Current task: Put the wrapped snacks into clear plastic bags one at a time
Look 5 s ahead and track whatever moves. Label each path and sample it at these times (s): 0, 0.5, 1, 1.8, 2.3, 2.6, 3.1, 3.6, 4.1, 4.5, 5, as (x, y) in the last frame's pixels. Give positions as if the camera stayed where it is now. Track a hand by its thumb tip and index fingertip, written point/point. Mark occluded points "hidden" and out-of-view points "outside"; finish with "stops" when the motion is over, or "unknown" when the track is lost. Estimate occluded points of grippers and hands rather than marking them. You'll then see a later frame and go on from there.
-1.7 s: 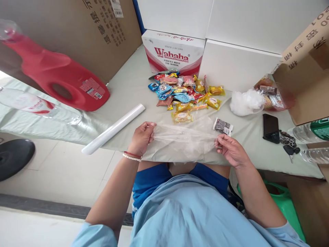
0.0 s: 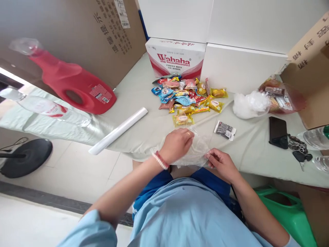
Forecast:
clear plastic bag: (193, 150) (197, 150) (201, 156) (189, 150) stops
dark snack packet with white edges: (225, 130) (225, 130) (225, 130) (225, 130) (225, 130) (225, 130) (225, 130) (225, 130) (225, 130) (225, 130) (231, 125)
brown snack packet with red ends: (208, 86) (208, 86) (208, 86) (208, 86) (208, 86) (208, 86) (203, 86) (211, 85) (179, 142) stops
yellow wrapped snack: (183, 119) (183, 119) (183, 119) (205, 111) (210, 112) stops
left hand: (192, 143)/(193, 147) (183, 143)/(184, 134) (182, 151)/(183, 137) (173, 143)/(177, 132) (177, 141)/(178, 131) (175, 138)/(174, 126) stops
right hand: (207, 156)/(207, 160) (222, 143)/(223, 140) (235, 155)/(235, 151) (208, 114)/(207, 108) (191, 137)/(188, 129) (201, 104)/(199, 104) (191, 94)/(187, 82) (211, 83)/(210, 81) (183, 149)/(179, 140) (199, 139)/(197, 130) (232, 128)/(232, 120)

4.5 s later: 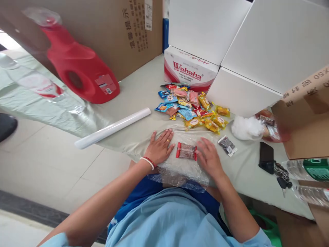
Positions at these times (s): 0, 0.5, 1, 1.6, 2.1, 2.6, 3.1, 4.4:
clear plastic bag: (186, 159) (186, 159) (186, 159) (186, 159) (186, 159) (186, 159) (186, 159) (191, 147)
dark snack packet with white edges: (227, 145) (231, 144) (184, 148) (178, 149) (183, 151) (179, 149) (181, 152) (187, 147)
left hand: (174, 144)/(176, 132) (175, 144)/(176, 133) (175, 144)/(176, 133) (174, 144)/(176, 134) (175, 144)/(176, 134) (175, 144)/(177, 134) (163, 146)/(172, 136) (173, 140)/(177, 136)
right hand: (200, 151)/(198, 142) (233, 147)/(233, 138) (185, 156)/(184, 141) (183, 155)/(184, 141) (192, 158)/(187, 145) (187, 155)/(186, 140) (186, 162)/(186, 142) (198, 133)/(196, 129)

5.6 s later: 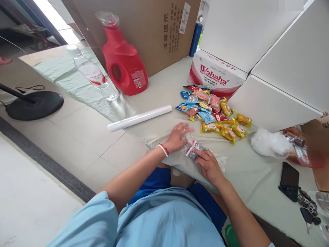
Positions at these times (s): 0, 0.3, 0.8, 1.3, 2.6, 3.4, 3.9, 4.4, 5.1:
clear plastic bag: (198, 151) (198, 152) (200, 152) (208, 159) (200, 152) (227, 164) hidden hidden hidden
dark snack packet with white edges: (195, 151) (195, 151) (197, 152) (204, 151) (200, 153) (227, 165) hidden hidden hidden
brown snack packet with red ends: (192, 147) (193, 148) (198, 146) (204, 145) hidden (231, 165) hidden hidden hidden
clear plastic bag: hidden hidden hidden hidden hidden hidden hidden (291, 139) (249, 142)
left hand: (187, 140)/(191, 134) (177, 139)/(179, 140) (192, 146)/(192, 147) (207, 165)/(211, 152) (195, 152)/(198, 146) (212, 181)/(220, 184) (184, 153)/(189, 150) stops
right hand: (202, 161)/(196, 165) (202, 160)/(196, 163) (202, 160)/(196, 164) (227, 156)/(225, 155) (206, 146)/(204, 147) (238, 167)/(233, 168) unknown

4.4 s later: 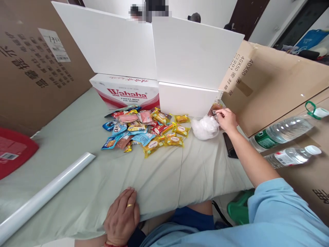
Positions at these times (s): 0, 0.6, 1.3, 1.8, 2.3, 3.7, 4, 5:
clear plastic bag: (215, 117) (190, 139) (144, 181) (145, 177) (142, 182) (147, 188) (146, 191) (151, 193)
left hand: (133, 200)/(138, 192) (131, 202)/(138, 195) (146, 183)/(147, 178) (139, 183)/(137, 181) (128, 184)/(128, 186) (104, 195)/(103, 201) (116, 188)/(115, 195) (101, 183)/(103, 179)

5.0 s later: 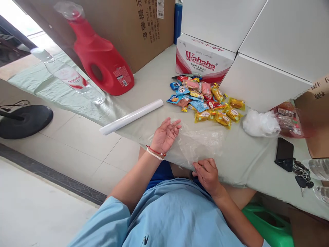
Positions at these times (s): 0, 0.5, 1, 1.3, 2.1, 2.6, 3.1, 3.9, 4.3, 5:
clear plastic bag: (200, 145) (205, 150) (201, 145) (193, 144) (204, 145) (196, 148) stops
orange-brown snack packet: (184, 102) (184, 102) (184, 102) (184, 102) (184, 102) (180, 102) (193, 139) (189, 134) stops
red candy packet: (213, 104) (213, 104) (213, 104) (213, 104) (213, 104) (213, 104) (213, 104) (213, 104) (211, 104) (194, 138)
left hand: (172, 120)/(171, 119) (196, 136)/(194, 137) (175, 129)/(174, 135) (168, 129)/(167, 131) (185, 139)/(184, 127) unknown
right hand: (197, 166)/(190, 164) (208, 170)/(201, 166) (225, 158)/(225, 149) (211, 137)/(209, 136) (232, 136)/(230, 137) (187, 101)/(184, 102) (206, 152)/(200, 149) (189, 145)/(186, 134) (209, 103)/(215, 101) (198, 145)/(191, 129)

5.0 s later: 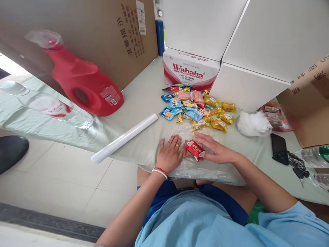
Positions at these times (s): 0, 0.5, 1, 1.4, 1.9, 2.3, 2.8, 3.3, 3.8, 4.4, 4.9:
clear plastic bag: (198, 156) (198, 156) (198, 156) (195, 155) (197, 145) (197, 144) (205, 147) (197, 145) (198, 146) (194, 150) (196, 150)
orange-brown snack packet: (188, 154) hidden hidden hidden hidden hidden hidden (196, 154) (197, 154) (191, 158) (194, 159)
left hand: (182, 150)/(182, 138) (182, 150)/(182, 138) (181, 150)/(181, 138) (167, 173)/(178, 159) (177, 137)/(176, 138) (175, 141)/(173, 135) (187, 153)/(193, 148) (185, 143)/(185, 143) (187, 141)/(175, 124) (178, 147)/(178, 146) (182, 150)/(182, 149)
right hand: (199, 156)/(191, 140) (192, 155)/(186, 143) (195, 158)/(190, 144) (211, 176)/(206, 161) (221, 146)/(219, 149) (221, 143)/(219, 147) (213, 129)/(211, 124) (195, 130)/(193, 129) (195, 131)/(194, 132) (195, 157)/(186, 156) (197, 159)/(184, 157)

